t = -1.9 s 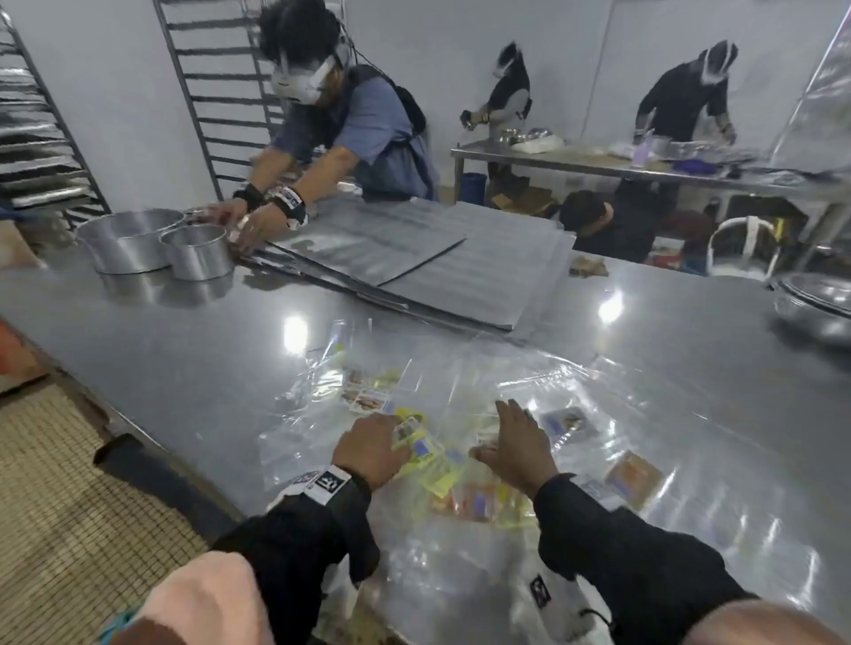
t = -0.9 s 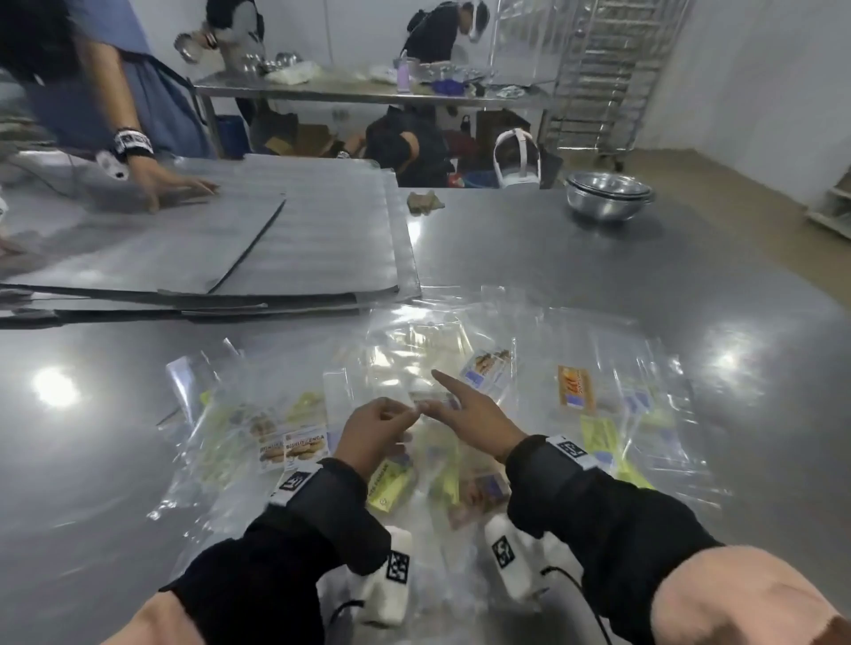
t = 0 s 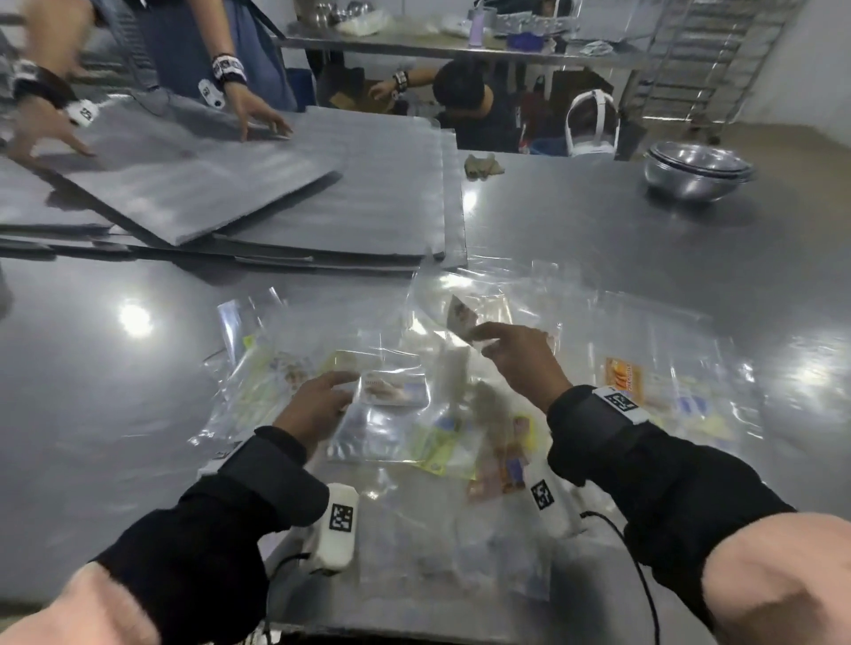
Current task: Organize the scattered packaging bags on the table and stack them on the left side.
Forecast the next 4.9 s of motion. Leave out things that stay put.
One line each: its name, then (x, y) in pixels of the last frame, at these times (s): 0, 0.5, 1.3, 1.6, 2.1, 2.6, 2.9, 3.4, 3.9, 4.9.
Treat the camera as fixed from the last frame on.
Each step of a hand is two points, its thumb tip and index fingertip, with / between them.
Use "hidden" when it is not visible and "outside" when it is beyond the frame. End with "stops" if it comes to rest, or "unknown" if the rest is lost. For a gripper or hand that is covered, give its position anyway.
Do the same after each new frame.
clear bag with white label: (392, 403) (410, 408) (379, 399) (363, 368) (385, 408) (375, 409) (368, 412) (365, 416) (487, 327) outside
clear bag with white label: (472, 317) (523, 346) (506, 331) (483, 339) (479, 323) (458, 303) (386, 311) (388, 389) (527, 315) outside
left hand: (352, 401)/(366, 380) (363, 375)/(367, 386) (342, 397)/(350, 371) (328, 373)/(338, 355) (343, 411)/(349, 394) (333, 415)/(342, 397) (338, 404)/(350, 398) (352, 393)/(344, 387) (473, 328)/(460, 280) outside
right hand: (493, 347)/(473, 333) (471, 380)/(454, 387) (499, 335)/(508, 331) (478, 360)/(491, 337) (469, 347)/(501, 328) (472, 313)/(482, 288) (409, 316)/(388, 279) (404, 390)/(374, 386) (555, 306)/(543, 308) outside

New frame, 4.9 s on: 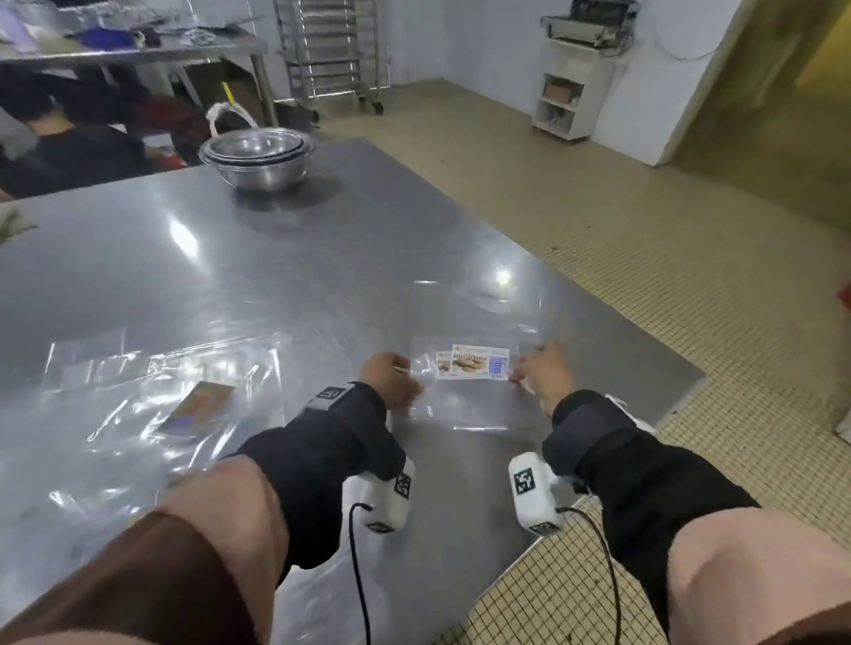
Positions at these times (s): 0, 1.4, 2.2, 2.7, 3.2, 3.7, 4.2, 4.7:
small clear bag with orange label: hidden (165, 423) (168, 407) (309, 316) (331, 279) stops
clear bag with green label: hidden (166, 541) (166, 541) (166, 541) (166, 541) (166, 541) (125, 497) (53, 525)
left hand: (417, 393)/(411, 372) outside (40, 499)/(43, 468) (160, 463)/(125, 417) (162, 481)/(123, 424) (87, 518)/(60, 499) (74, 552)/(73, 543) (30, 578)/(8, 548)
right hand: (511, 380)/(527, 352) (162, 457)/(152, 448) (194, 404)/(186, 393) (330, 317)/(329, 296) (347, 300)/(362, 292) (162, 507)/(204, 431) (144, 484)/(154, 456) (65, 547)/(141, 484)

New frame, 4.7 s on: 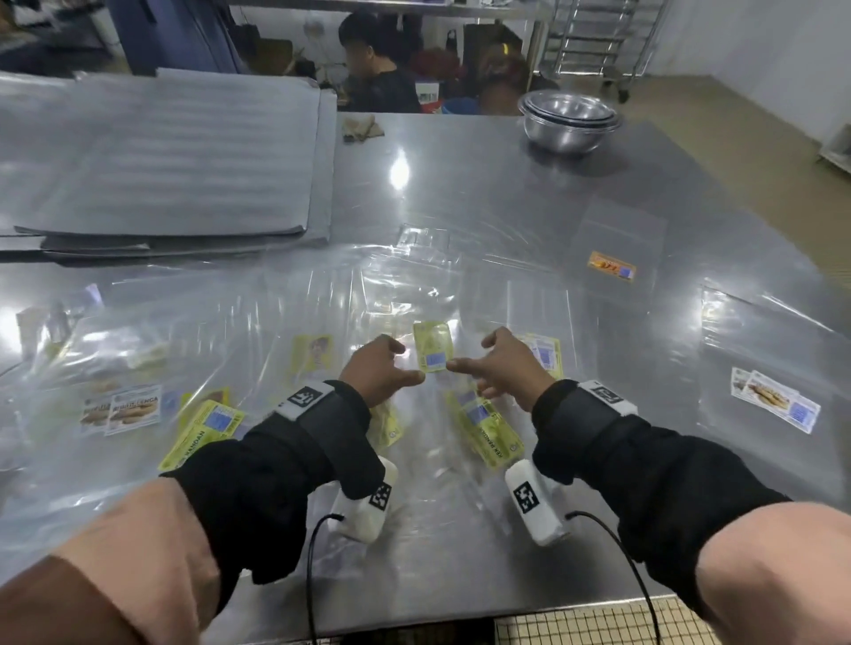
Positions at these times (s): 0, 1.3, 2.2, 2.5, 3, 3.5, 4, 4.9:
clear bag with green label: (432, 346) (331, 361) (208, 449) (23, 465) (17, 452) (88, 460) (109, 450) outside
clear bag with green label: (487, 431) (491, 408) (332, 413) (265, 417) (216, 428) (211, 436) (220, 427) (88, 376)
clear bag with green label: (202, 435) (202, 435) (202, 435) (202, 435) (212, 438) (197, 439) (209, 436) (102, 395)
left hand: (422, 372)/(400, 347) (307, 390)/(318, 372) (208, 473)/(180, 431) (9, 489)/outside outside (69, 492)/(82, 457) (85, 488)/(97, 451) outside
right hand: (446, 363)/(479, 347) (502, 404)/(513, 388) (327, 420)/(338, 401) (259, 422)/(282, 406) (233, 430)/(291, 384) (225, 432)/(267, 403) (226, 425)/(267, 397) (104, 344)/(121, 325)

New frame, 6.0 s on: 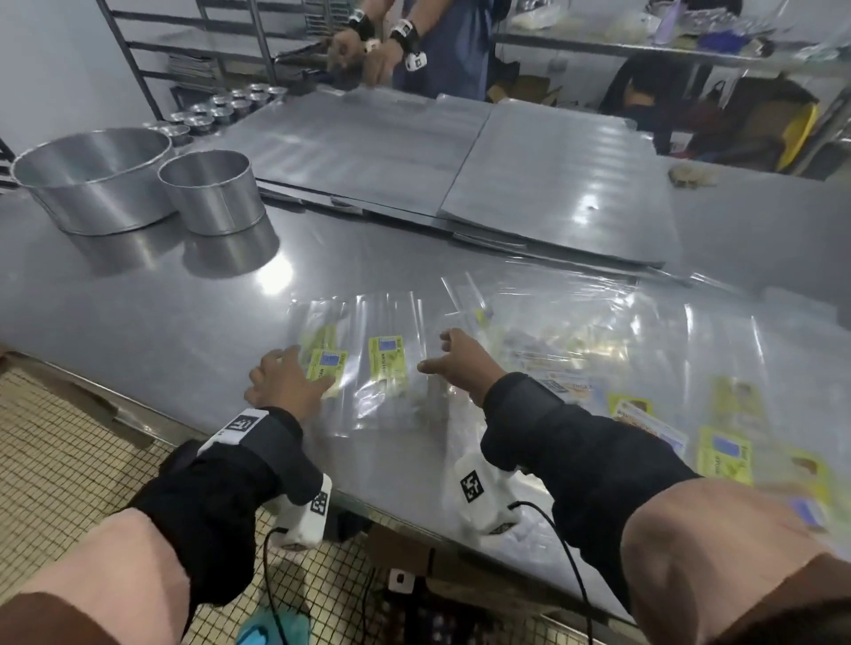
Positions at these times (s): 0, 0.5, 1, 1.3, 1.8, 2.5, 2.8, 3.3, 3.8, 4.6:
clear bag with green label: hidden hidden (716, 460) (752, 433) (691, 378) (366, 346) (361, 355) stops
clear bag with white label: (652, 428) (652, 428) (652, 428) (636, 427) (547, 405) (547, 405) (547, 405) (542, 404) (513, 403) (438, 402)
clear bag with white label: (580, 393) (580, 393) (580, 393) (580, 393) hidden hidden hidden hidden hidden (542, 368)
left hand: (330, 377)/(296, 350) (605, 441)/(568, 394) (684, 489)/(663, 452) (683, 480)/(654, 446) (692, 415)/(649, 376) (355, 372)/(328, 331) (354, 382)/(324, 351) (509, 393)/(502, 399) (463, 399)/(464, 370) (414, 399)/(417, 371)
right hand: (417, 365)/(441, 334) (653, 472)/(663, 404) (736, 494)/(791, 446) (809, 452)/(786, 434) (731, 397)/(735, 384) (537, 421)/(540, 382) (536, 420)/(538, 381) (545, 429)/(547, 382) (556, 374)/(576, 334) (556, 361)/(548, 343)

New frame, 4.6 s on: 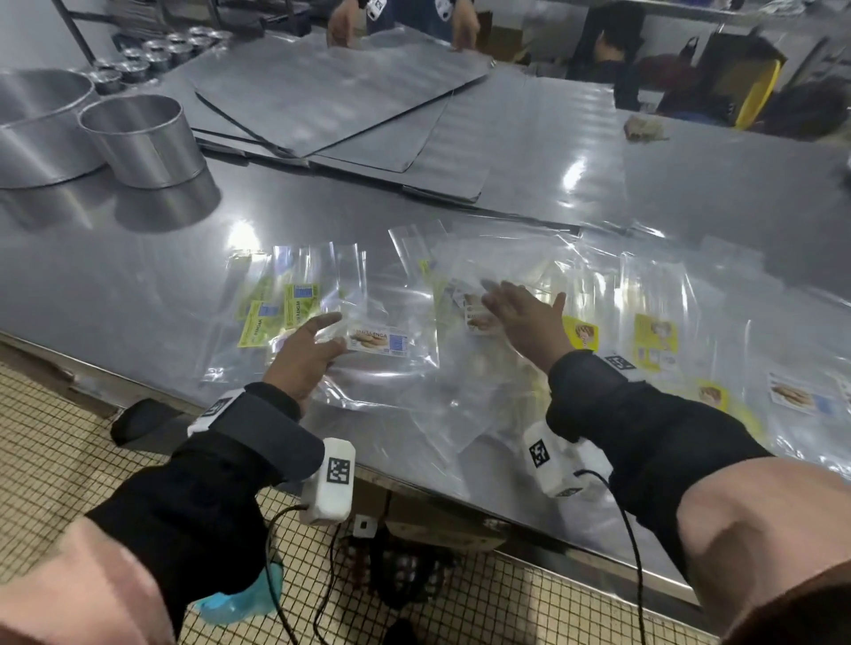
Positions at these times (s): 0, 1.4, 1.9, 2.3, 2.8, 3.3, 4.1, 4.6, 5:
clear bag with white label: (376, 348) (349, 346) (359, 330) (346, 333) (346, 336) (342, 299) outside outside outside
clear bag with white label: (476, 313) (371, 332) (363, 319) (352, 323) (353, 327) (351, 289) outside outside outside
clear bag with white label: (472, 317) (472, 317) (455, 311) (423, 278) (374, 335) (386, 300) outside outside outside
left hand: (347, 343)/(350, 316) (336, 314)/(337, 322) (329, 343)/(316, 312) (321, 338)/(307, 313) (325, 353)/(312, 323) (305, 298)/(293, 279) outside outside outside
right hand: (488, 305)/(484, 289) (356, 349)/(368, 317) (461, 328)/(461, 303) (433, 271)/(435, 248) (404, 366)/(376, 317) (409, 302)/(410, 282) outside outside outside

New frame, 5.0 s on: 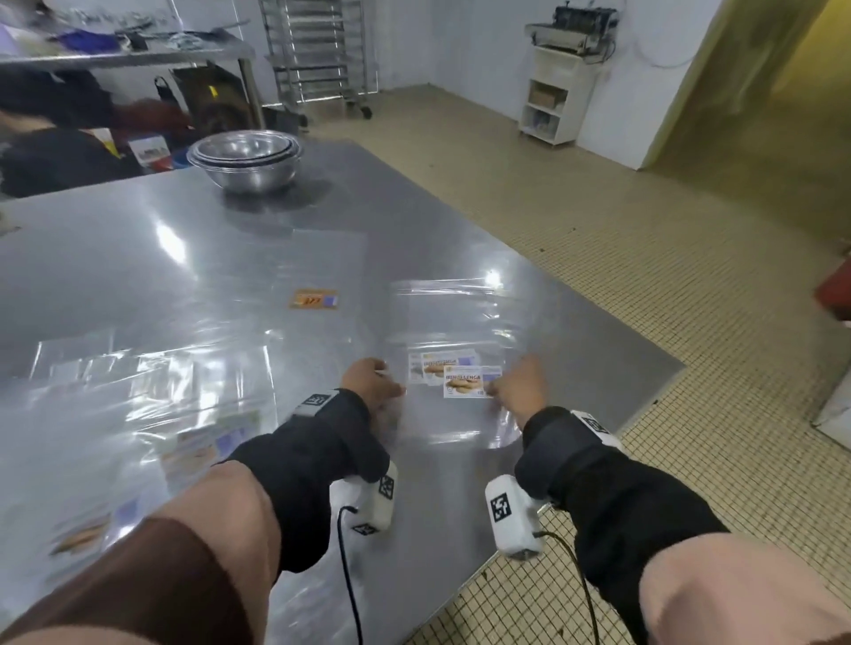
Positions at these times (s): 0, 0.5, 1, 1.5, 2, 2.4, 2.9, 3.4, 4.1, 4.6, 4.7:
clear bag with white label: (472, 383) (456, 397) stops
clear bag with white label: (90, 535) (90, 535) (90, 535) (4, 580) outside outside outside outside outside (275, 327) (341, 279)
clear bag with white label: (205, 457) (205, 457) (205, 457) (205, 457) (121, 515) (114, 520) (120, 510) (180, 483) outside (295, 330) (360, 284)
left hand: (402, 390)/(384, 369) (335, 447)/(324, 407) (47, 615)/(34, 555) outside outside outside outside outside outside (199, 348)/(203, 316) (288, 309)/(278, 262)
right hand: (484, 391)/(510, 364) (385, 435)/(395, 386) (118, 569)/(161, 472) (25, 541)/(34, 494) (92, 539)/(152, 457) (80, 490)/(103, 465) (70, 629)/(90, 502) (60, 453)/(102, 436) (14, 491)/(82, 484) (325, 339)/(322, 321) (403, 284)/(406, 238)

